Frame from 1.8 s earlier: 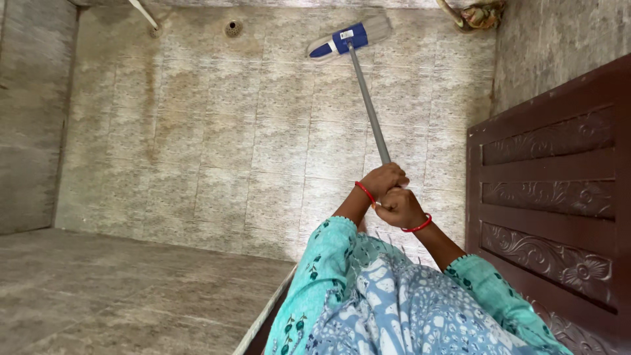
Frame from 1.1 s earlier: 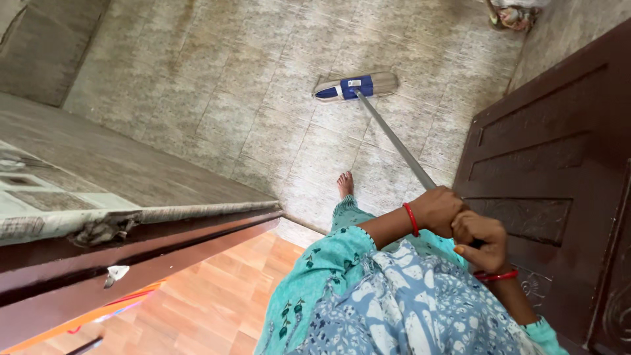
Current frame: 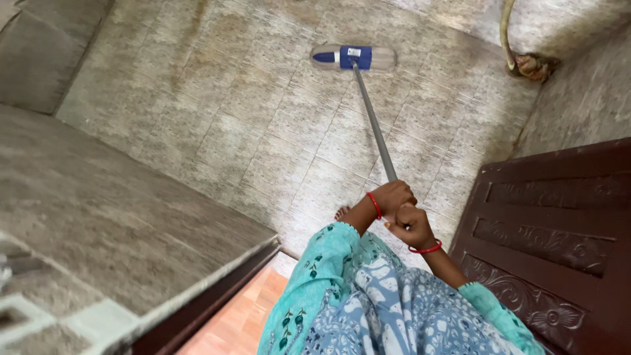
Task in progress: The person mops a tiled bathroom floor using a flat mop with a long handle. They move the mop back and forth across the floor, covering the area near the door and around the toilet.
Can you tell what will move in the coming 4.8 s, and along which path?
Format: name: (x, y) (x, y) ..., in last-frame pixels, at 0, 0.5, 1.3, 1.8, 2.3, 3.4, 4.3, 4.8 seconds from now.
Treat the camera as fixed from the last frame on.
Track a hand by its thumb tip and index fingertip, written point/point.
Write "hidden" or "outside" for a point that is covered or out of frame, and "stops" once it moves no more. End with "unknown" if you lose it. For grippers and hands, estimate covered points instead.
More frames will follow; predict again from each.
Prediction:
blue flat mop with long grey handle: (372, 116) (391, 192) (351, 135) (356, 148) (378, 216) (310, 59) (284, 111) (272, 200)
left hand: (403, 217)/(404, 209) (475, 276)/(473, 265) (415, 231)/(416, 217) (404, 225)/(399, 210) (438, 303)/(426, 296) (368, 135)/(359, 140) (324, 168)/(323, 171) (334, 255)/(336, 257)
right hand: (389, 224)/(409, 229) (488, 321)/(500, 323) (403, 240)/(422, 246) (383, 232)/(399, 235) (397, 275)/(389, 260) (331, 127)/(339, 124) (306, 176)/(309, 166) (321, 253)/(321, 243)

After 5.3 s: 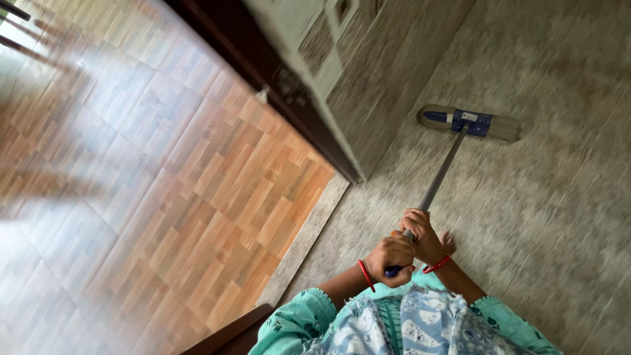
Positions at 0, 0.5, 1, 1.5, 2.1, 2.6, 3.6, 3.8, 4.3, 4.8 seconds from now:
blue flat mop with long grey handle: (445, 168) (514, 135) (501, 178) (459, 186) (491, 154) (482, 159) (460, 217) (461, 204) (453, 155) (481, 209)
left hand: (406, 266)/(400, 268) (485, 214)/(472, 214) (467, 254)/(459, 256) (440, 288)/(433, 289) (484, 262)/(471, 262) (483, 252)/(471, 250) (419, 343)/(425, 327) (432, 322)/(432, 319) (437, 252)/(427, 238) (438, 298)/(434, 288)
right hand: (393, 232)/(403, 231) (468, 185)/(483, 189) (456, 220)/(467, 222) (421, 261)/(431, 246) (449, 226)/(465, 222) (442, 224)/(454, 218) (396, 301)/(412, 292) (403, 288)/(415, 279) (425, 231)/(431, 225) (428, 283)/(440, 272)

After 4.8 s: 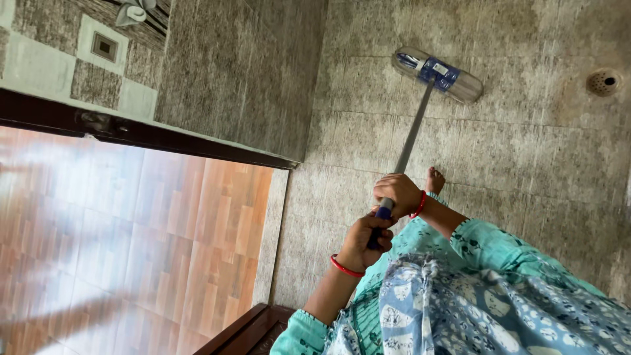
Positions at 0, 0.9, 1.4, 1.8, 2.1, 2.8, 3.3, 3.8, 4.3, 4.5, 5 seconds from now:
blue flat mop with long grey handle: (415, 128) (438, 41) (404, 74) (390, 88) (387, 80) (364, 48) (355, 69) (368, 102) (426, 56) (453, 32) (429, 79)
left hand: (385, 222)/(382, 214) (405, 124)/(400, 112) (368, 154)/(362, 142) (377, 176)/(369, 165) (375, 174)/(367, 163) (362, 135)/(355, 125) (330, 155)/(325, 142) (331, 206)/(329, 191) (401, 158)/(395, 142) (435, 137)/(428, 122) (382, 167)/(381, 152)
right hand: (375, 209)/(386, 197) (403, 125)/(408, 113) (375, 155)/(373, 147) (374, 175)/(378, 166) (374, 173)/(378, 164) (361, 135)/(361, 124) (330, 151)/(335, 141) (331, 188)/(336, 182) (388, 146)/(394, 137) (417, 125)/(426, 118) (377, 157)/(383, 149)

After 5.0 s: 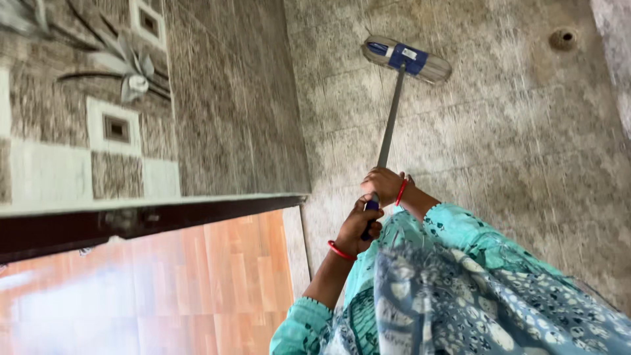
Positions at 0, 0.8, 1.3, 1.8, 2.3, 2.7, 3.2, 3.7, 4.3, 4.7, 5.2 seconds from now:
blue flat mop with long grey handle: (392, 116) (437, 131) (509, 28) (466, 101) (461, 151) (480, 110) (513, 48) (459, 133) (485, 160) (551, 126) (531, 156)
left hand: (379, 213)/(372, 198) (388, 248)/(386, 226) (480, 144)/(475, 127) (431, 204)/(426, 184) (399, 246)/(398, 223) (426, 221)/(424, 199) (466, 159)/(463, 141) (377, 216)/(382, 197) (379, 225)/(389, 206) (438, 195)/(447, 177) (423, 201)/(433, 186)
right hand: (370, 205)/(373, 194) (380, 222)/(389, 217) (461, 130)/(468, 123) (423, 186)/(428, 180) (392, 231)/(403, 220) (416, 204)/(425, 193) (459, 149)/(459, 140) (382, 204)/(385, 193) (380, 206)/(392, 200) (436, 176)/(445, 171) (422, 190)/(427, 187)

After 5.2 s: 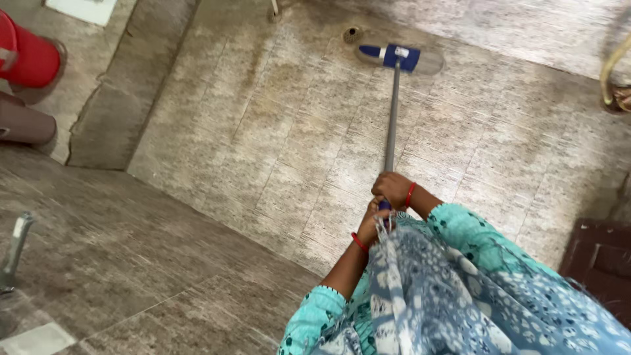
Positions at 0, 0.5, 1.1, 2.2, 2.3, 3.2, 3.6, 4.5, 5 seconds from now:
blue flat mop with long grey handle: (393, 118) (426, 162) (453, 96) (487, 239) (488, 225) (517, 143) (540, 239) outside outside
left hand: (392, 210)/(384, 194) (414, 257)/(406, 234) (447, 197)/(436, 178) outside/(448, 326) (459, 344)/(449, 312) (507, 245)/(496, 224) (511, 329)/(502, 301) outside outside
right hand: (384, 205)/(383, 199) (400, 247)/(403, 233) (434, 188)/(433, 175) (439, 344)/(443, 312) (442, 330)/(444, 300) (482, 228)/(487, 221) (494, 310)/(501, 304) outside outside

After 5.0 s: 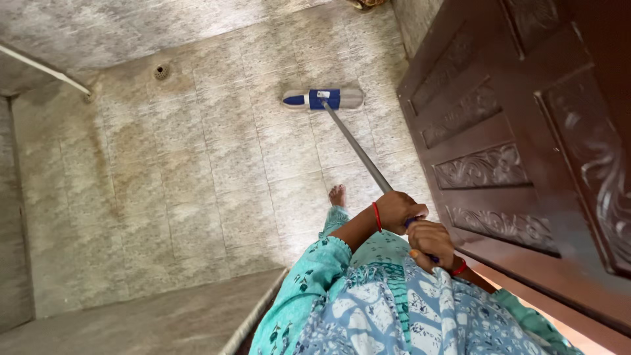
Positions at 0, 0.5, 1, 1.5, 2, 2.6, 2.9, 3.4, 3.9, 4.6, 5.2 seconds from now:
blue flat mop with long grey handle: (355, 145) (312, 41) (336, 99) (382, 155) (359, 86) (348, 92) (360, 168) (345, 156) (292, 68) (329, 171) (305, 164)
left hand: (414, 223)/(420, 215) (350, 124)/(351, 120) (374, 180)/(375, 175) (435, 260)/(446, 250) (401, 189)/(405, 180) (375, 188)/(382, 182) (429, 258)/(431, 252) (426, 257)/(430, 247) (339, 143)/(344, 131) (393, 232)/(393, 224) (377, 244)/(378, 235)
right hand: (411, 248)/(423, 252) (331, 122)/(343, 122) (355, 191)/(369, 194) (421, 295)/(444, 298) (391, 180)/(407, 195) (363, 192)/(382, 201) (430, 282)/(449, 293) (418, 270)/(437, 285) (317, 140)/(332, 147) (386, 273)/(409, 279) (360, 271)/(378, 274)

